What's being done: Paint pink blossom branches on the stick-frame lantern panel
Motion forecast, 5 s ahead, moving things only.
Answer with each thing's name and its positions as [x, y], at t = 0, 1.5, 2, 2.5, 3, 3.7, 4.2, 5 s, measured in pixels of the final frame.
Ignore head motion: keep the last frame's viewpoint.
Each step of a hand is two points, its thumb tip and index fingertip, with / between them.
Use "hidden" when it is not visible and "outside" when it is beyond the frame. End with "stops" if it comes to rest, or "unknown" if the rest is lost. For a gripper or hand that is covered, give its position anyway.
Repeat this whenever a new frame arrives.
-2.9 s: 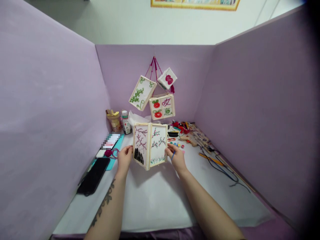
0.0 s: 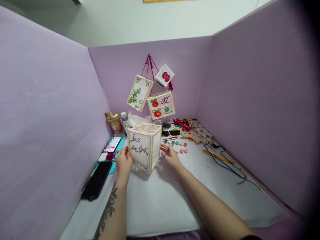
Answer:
stick-frame paper lantern with blossom panels: [145, 147] [149, 150] [149, 148] [147, 148] [147, 144] [150, 143] [153, 153] [153, 149]
blue paintbrush: [166, 153] [171, 154] [171, 155] [169, 158] [184, 144] [192, 140] [196, 141] [196, 148]
left hand: [128, 153]/[128, 147] [130, 149]/[128, 146] [137, 154]/[135, 160] [135, 155]/[132, 159] [137, 152]/[135, 157] [141, 153]/[136, 159] [143, 178]/[141, 180] [132, 146]/[127, 146]
right hand: [161, 152]/[166, 152] [164, 151]/[170, 153] [163, 151]/[169, 153] [162, 154]/[166, 156] [184, 144]/[179, 143] [199, 134]/[190, 139] [199, 138]/[193, 140] [196, 143]/[195, 144]

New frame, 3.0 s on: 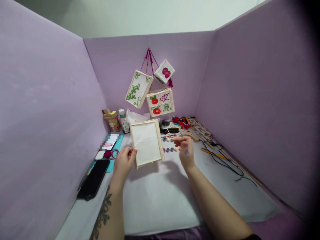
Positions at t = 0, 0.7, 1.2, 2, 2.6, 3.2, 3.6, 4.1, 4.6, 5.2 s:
stick-frame paper lantern with blossom panels: [146, 143] [149, 142] [153, 152] [153, 147] stops
blue paintbrush: [184, 143] [191, 138] [195, 139] [197, 146] [204, 156] [245, 176] [232, 170] [224, 176] [228, 175] [230, 182]
small white tissue: hidden hidden hidden hidden [113, 141] [190, 159] [190, 161] [181, 158] stops
left hand: [135, 151]/[133, 156] [139, 151]/[135, 157] [142, 177]/[140, 179] [130, 144]/[125, 144] [118, 143]/[113, 146] [190, 164]/[188, 155] [194, 164]/[190, 156] [185, 156]/[176, 154] [186, 157]/[178, 153] [186, 157]/[177, 150]
right hand: [184, 142]/[179, 142] [198, 133]/[189, 137] [198, 136]/[192, 138] [197, 142]/[196, 142] [205, 160]/[197, 157] [251, 176]/[239, 176] [230, 168]/[223, 169] [220, 173]/[214, 174] [225, 177]/[220, 173] [217, 179]/[217, 178]

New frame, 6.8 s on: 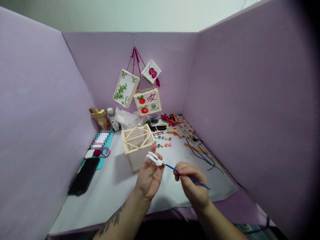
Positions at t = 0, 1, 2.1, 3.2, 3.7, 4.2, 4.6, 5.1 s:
stick-frame paper lantern with blossom panels: [139, 147] [139, 147] [139, 147] [139, 147] [130, 140] stops
blue paintbrush: [184, 175] [184, 175] [183, 173] [165, 154] [166, 143] [172, 135] [186, 142] [184, 152]
paint pot strip with green, blue and yellow: [162, 138] [162, 138] [162, 138] [162, 138] [162, 138] [161, 137] [171, 137] [168, 153]
paint pot strip with purple, orange and pink: [163, 145] [163, 145] [163, 145] [163, 145] [163, 145] [163, 145] [165, 143] [170, 133]
left hand: [156, 161]/[153, 147] [157, 161]/[154, 148] [156, 165]/[152, 148] [130, 165]/[126, 163] [122, 165]/[119, 165] [157, 165]/[161, 160] [155, 146]/[157, 145] [161, 134]/[162, 133]
right hand: [182, 175]/[179, 174] [180, 176]/[179, 178] [183, 177]/[181, 173] [160, 158]/[158, 154] [161, 141]/[162, 144] [170, 139]/[168, 140] [182, 142]/[179, 139] [181, 153]/[177, 153]

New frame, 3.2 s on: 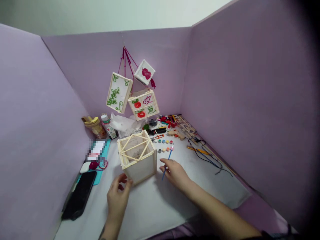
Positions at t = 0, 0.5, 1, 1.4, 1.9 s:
stick-frame paper lantern with blossom panels: [138, 157] [127, 151] stops
blue paintbrush: [167, 162] [167, 148] [173, 138] [189, 145] [188, 156]
paint pot strip with green, blue and yellow: [163, 141] [163, 141] [162, 141] [172, 140] [171, 159]
paint pot strip with purple, orange and pink: [163, 150] [163, 150] [163, 150] [167, 149] [171, 137]
left hand: [129, 180]/[125, 176] [120, 181]/[118, 180] [159, 175]/[164, 169] [155, 152]/[158, 151] [162, 139]/[162, 137]
right hand: [163, 168]/[160, 163] [161, 147]/[163, 150] [171, 143]/[169, 144] [185, 145]/[181, 142] [185, 158]/[180, 158]

